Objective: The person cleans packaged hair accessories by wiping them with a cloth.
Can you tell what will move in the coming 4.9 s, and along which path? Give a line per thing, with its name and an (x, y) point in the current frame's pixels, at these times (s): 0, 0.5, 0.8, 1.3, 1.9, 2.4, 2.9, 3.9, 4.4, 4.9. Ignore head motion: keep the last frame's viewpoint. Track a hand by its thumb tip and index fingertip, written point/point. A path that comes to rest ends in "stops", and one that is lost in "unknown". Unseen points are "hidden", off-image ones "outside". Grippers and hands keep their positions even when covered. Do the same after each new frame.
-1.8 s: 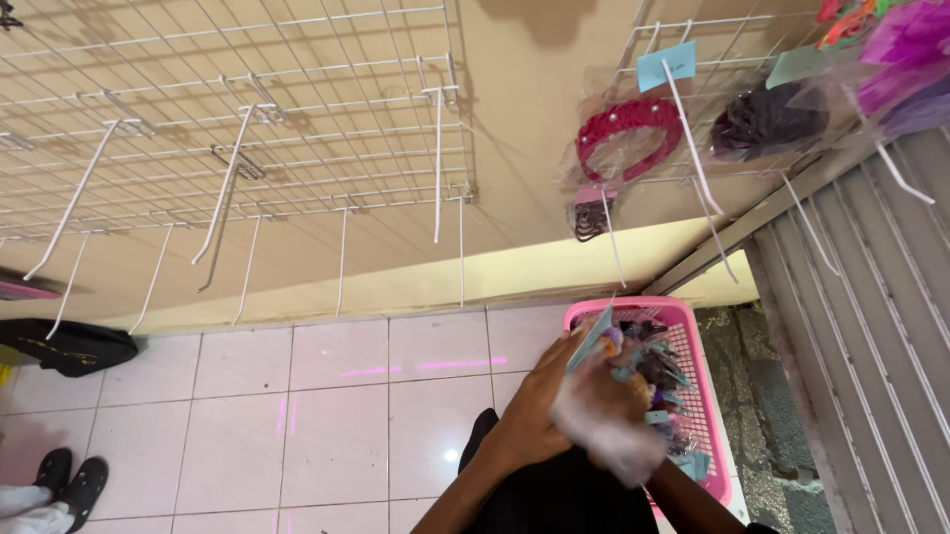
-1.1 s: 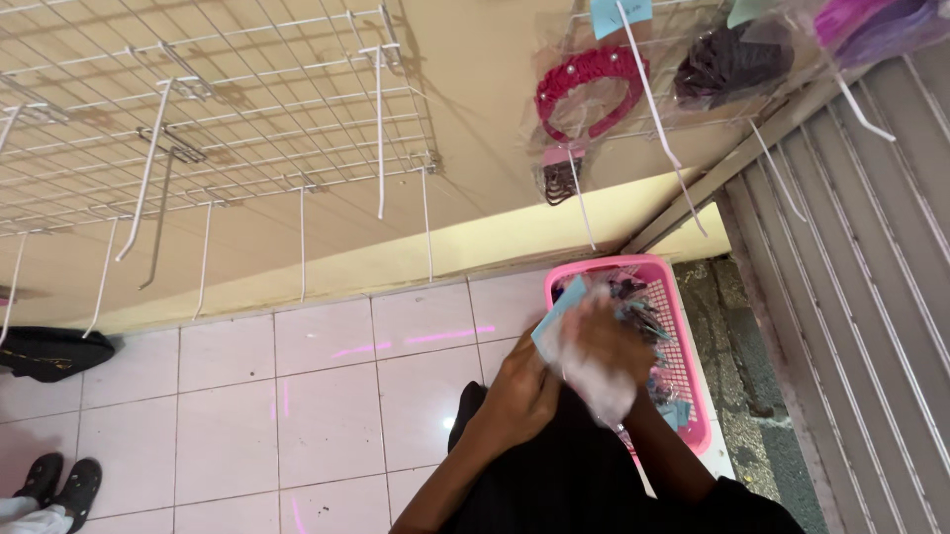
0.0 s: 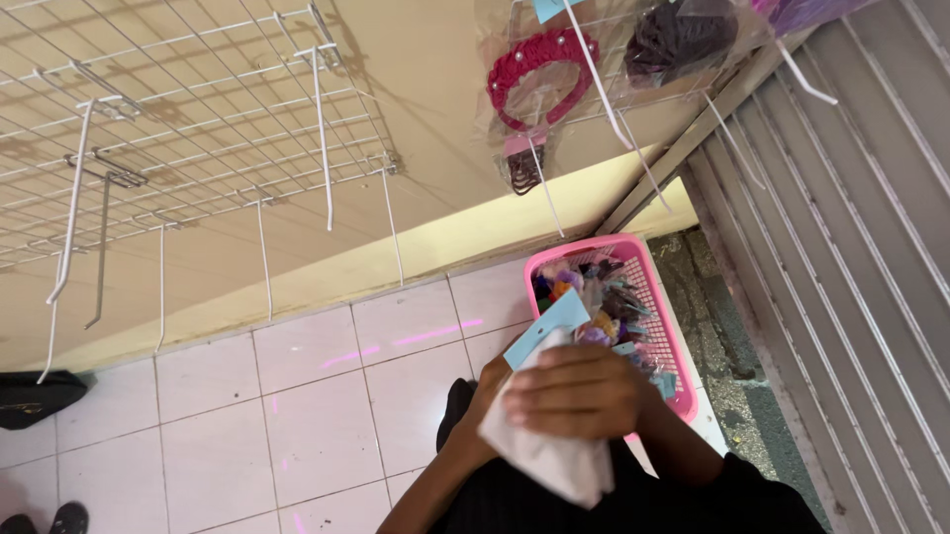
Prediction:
white wiping cloth: (549, 442) (533, 446) (564, 388) (571, 438) (556, 453) (569, 404) (559, 390) (515, 384) (537, 379) (539, 382)
packaged red flower hair comb with blue card: (546, 338) (546, 328) (550, 315) (556, 349) (567, 356) (557, 328) (511, 357) (516, 297) (496, 307) (492, 302)
left hand: (546, 394)/(549, 353) (554, 385)/(561, 350) (544, 387)/(554, 364) (560, 400)/(563, 346) (562, 413)/(570, 355) (526, 382)/(557, 322) (472, 343)/(526, 315) (464, 296)/(500, 235) (426, 288)/(465, 231) (412, 290)/(443, 224)
right hand: (546, 412)/(528, 410) (560, 387)/(536, 379) (546, 364)/(555, 353) (547, 398)/(534, 400) (540, 412)/(535, 412) (545, 375)/(555, 360) (539, 349)/(549, 341) (505, 357)/(504, 359) (518, 367)/(516, 366) (530, 366)/(538, 356)

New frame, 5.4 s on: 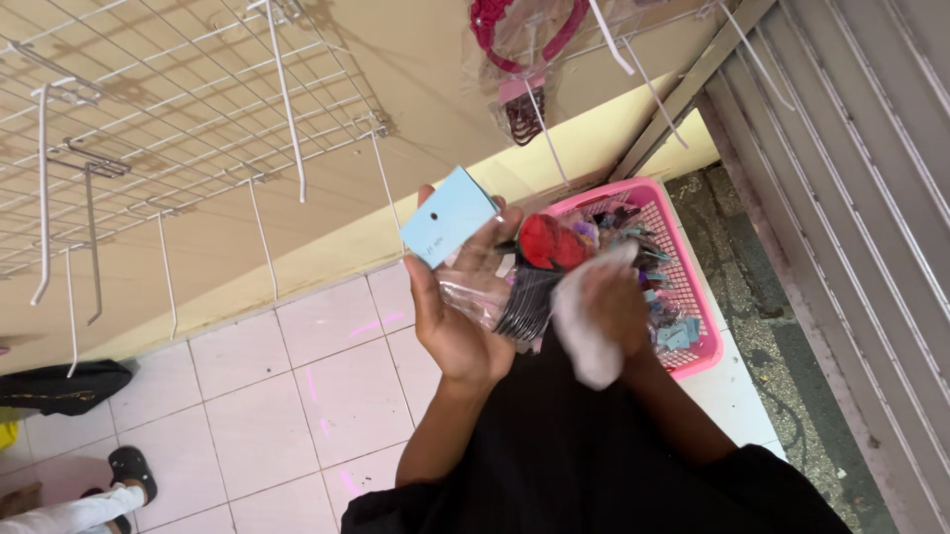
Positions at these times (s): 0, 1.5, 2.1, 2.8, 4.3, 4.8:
white wiping cloth: (588, 319) (568, 302) (570, 310) (613, 305) (551, 339) (540, 334)
packaged red flower hair comb with blue card: (493, 267) (486, 276) (555, 255) (575, 308) (544, 239) (492, 256)
left hand: (407, 259)/(438, 192) (411, 292)/(433, 214) (537, 314)/(562, 266) (560, 341)/(593, 273) (490, 232)/(540, 187) (416, 248)/(461, 211)
right hand: (563, 319)/(571, 305) (551, 287)/(565, 265) (554, 295)/(560, 289) (591, 325)/(604, 288) (548, 306)/(550, 312) (529, 355)/(551, 359)

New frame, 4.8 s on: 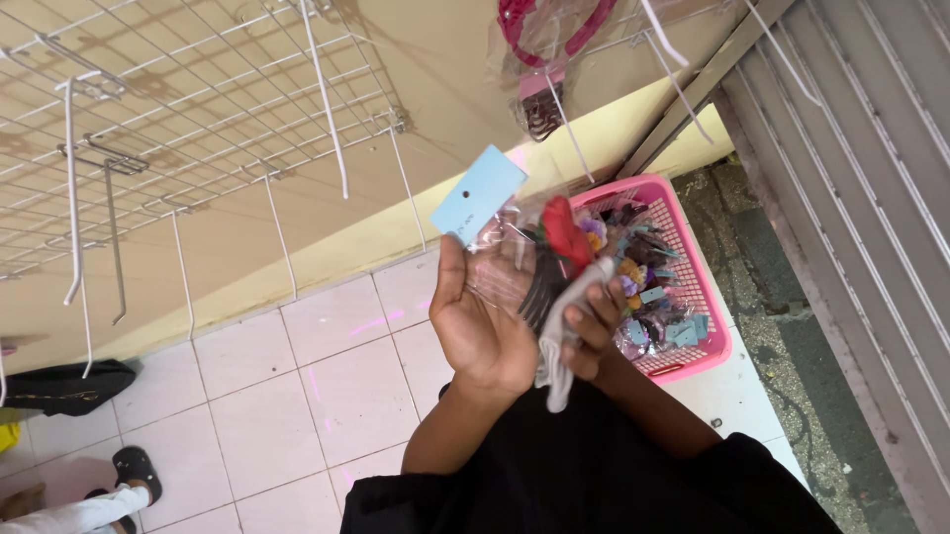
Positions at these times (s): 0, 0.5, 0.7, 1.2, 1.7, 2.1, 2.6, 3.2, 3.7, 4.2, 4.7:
white wiping cloth: (564, 329) (651, 291) (645, 299) (703, 246) (683, 292) (677, 273) (660, 316) (679, 355) (688, 290) (672, 311) (697, 305)
packaged red flower hair comb with blue card: (517, 249) (600, 222) (586, 246) (575, 261) (651, 245) (640, 262) (651, 234) (685, 252) (648, 264) (656, 246) (661, 302)
left hand: (441, 242)/(487, 204) (514, 256)/(482, 196) (534, 234)/(557, 214) (552, 247)/(568, 234) (652, 301)/(658, 271) (656, 304)/(654, 285) (658, 298)/(657, 280) (679, 318)/(682, 278) (671, 314)/(670, 278) (659, 295)/(655, 239) (666, 319)/(683, 271)
right hand: (553, 350)/(576, 355) (625, 288)/(626, 260) (634, 289)/(638, 247) (786, 239)/(719, 198) (665, 315)/(679, 255) (658, 291)/(663, 256) (649, 280)/(653, 268) (657, 325)/(666, 323) (675, 313)/(681, 270) (654, 299)/(665, 265) (683, 329)/(680, 284)

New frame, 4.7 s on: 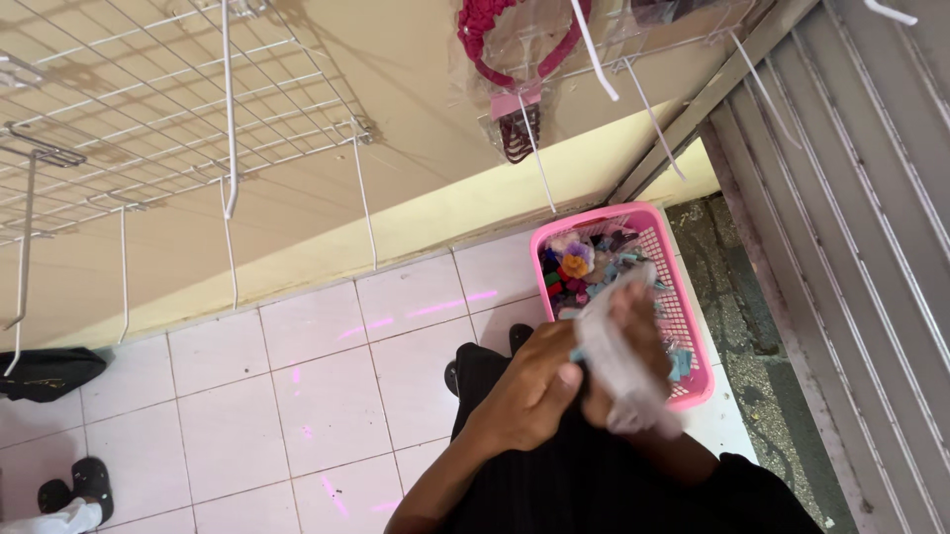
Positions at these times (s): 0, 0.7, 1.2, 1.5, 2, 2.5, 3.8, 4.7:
white wiping cloth: (620, 356) (646, 320) (616, 287) (576, 307) (560, 295) (572, 290) (553, 313) (569, 293)
packaged red flower hair comb with blue card: (576, 353) (530, 323) (523, 307) (521, 310) (511, 317) (516, 296) (477, 262) (499, 261)
left hand: (576, 374)/(604, 320) (462, 317)/(511, 263) (479, 322)/(522, 264) (485, 308)/(531, 264) (468, 304)/(520, 284) (470, 266)/(510, 233) (402, 242)/(426, 179) (447, 247)/(449, 196)
right hand: (606, 380)/(603, 333) (619, 321)/(663, 280) (595, 314)/(602, 252) (548, 319)/(566, 264) (551, 319)/(554, 270) (573, 298)/(584, 251) (561, 329)/(559, 288) (567, 305)/(563, 263)

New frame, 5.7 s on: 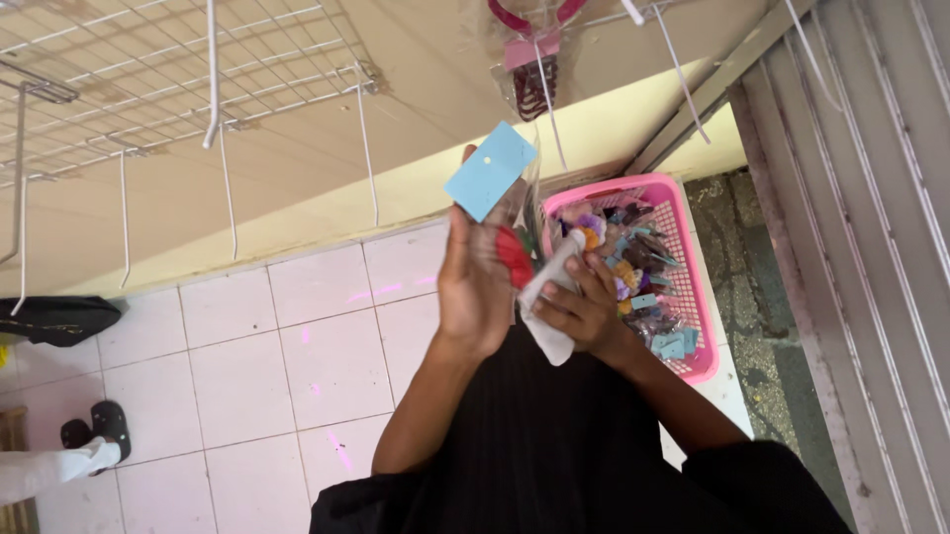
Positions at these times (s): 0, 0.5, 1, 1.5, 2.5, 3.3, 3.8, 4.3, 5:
white wiping cloth: (549, 297) (558, 297) (594, 257) (519, 266) (577, 257) (644, 305) (580, 281) (554, 324) (581, 316)
packaged red flower hair comb with blue card: (502, 225) (512, 226) (500, 249) (516, 206) (537, 271) (480, 282) (499, 251) (462, 239) (551, 240)
left hand: (447, 209)/(470, 153) (449, 225)/(469, 159) (469, 254)/(486, 205) (447, 285)/(521, 225) (518, 263)/(544, 238) (417, 244)/(452, 215) (468, 255)/(412, 209) (427, 241)/(442, 202) (562, 326)/(566, 268)
right hand: (535, 308)/(537, 297) (553, 300)/(557, 285) (582, 270)/(581, 241) (513, 282)/(516, 245) (560, 273)/(574, 226) (615, 274)/(607, 242) (585, 285)/(570, 254) (545, 319)/(535, 297) (583, 346)/(573, 263)

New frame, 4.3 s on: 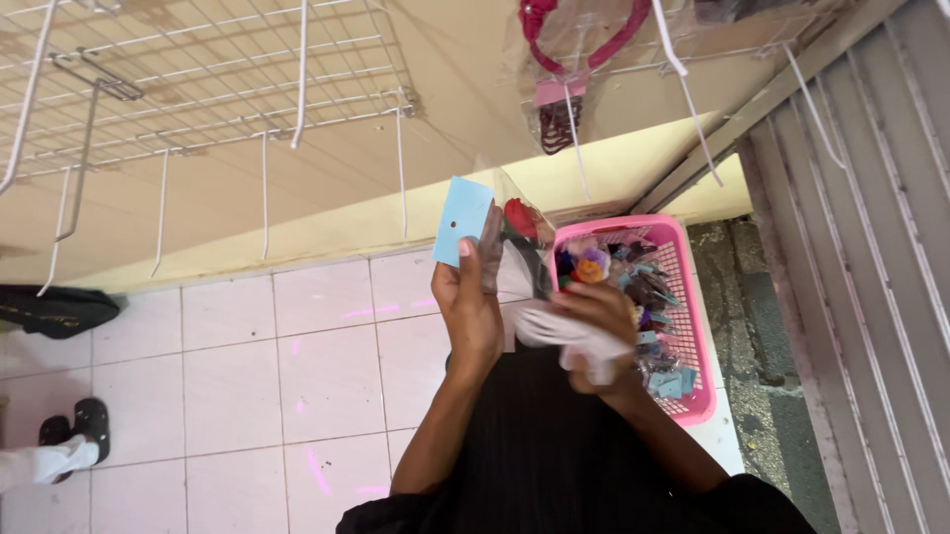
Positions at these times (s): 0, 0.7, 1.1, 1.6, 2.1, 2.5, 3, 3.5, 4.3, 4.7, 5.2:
white wiping cloth: (572, 334) (604, 324) (597, 320) (587, 345) (588, 279) (620, 268) (596, 289) (633, 269) (616, 304) (617, 280) (686, 230)
packaged red flower hair comb with blue card: (493, 245) (578, 251) (588, 265) (602, 284) (574, 267) (554, 255) (563, 248) (597, 242) (646, 221) (651, 209) (636, 223)
left hand: (462, 243)/(475, 209) (583, 334)/(591, 277) (584, 341)/(595, 299) (595, 321)/(596, 274) (572, 295)/(584, 270) (557, 260)/(558, 236) (554, 251)/(551, 216) (585, 247)/(579, 215) (633, 256)/(644, 204) (589, 285)/(636, 242) (634, 253)/(649, 224)
right hand: (564, 328)/(554, 307) (606, 351)/(597, 274) (599, 350)/(599, 306) (575, 337)/(583, 322) (579, 300)/(592, 264) (624, 262)/(631, 226) (580, 304)/(602, 262) (594, 284)/(614, 240) (608, 291)/(632, 237) (614, 319)/(620, 264) (643, 265)/(646, 214)

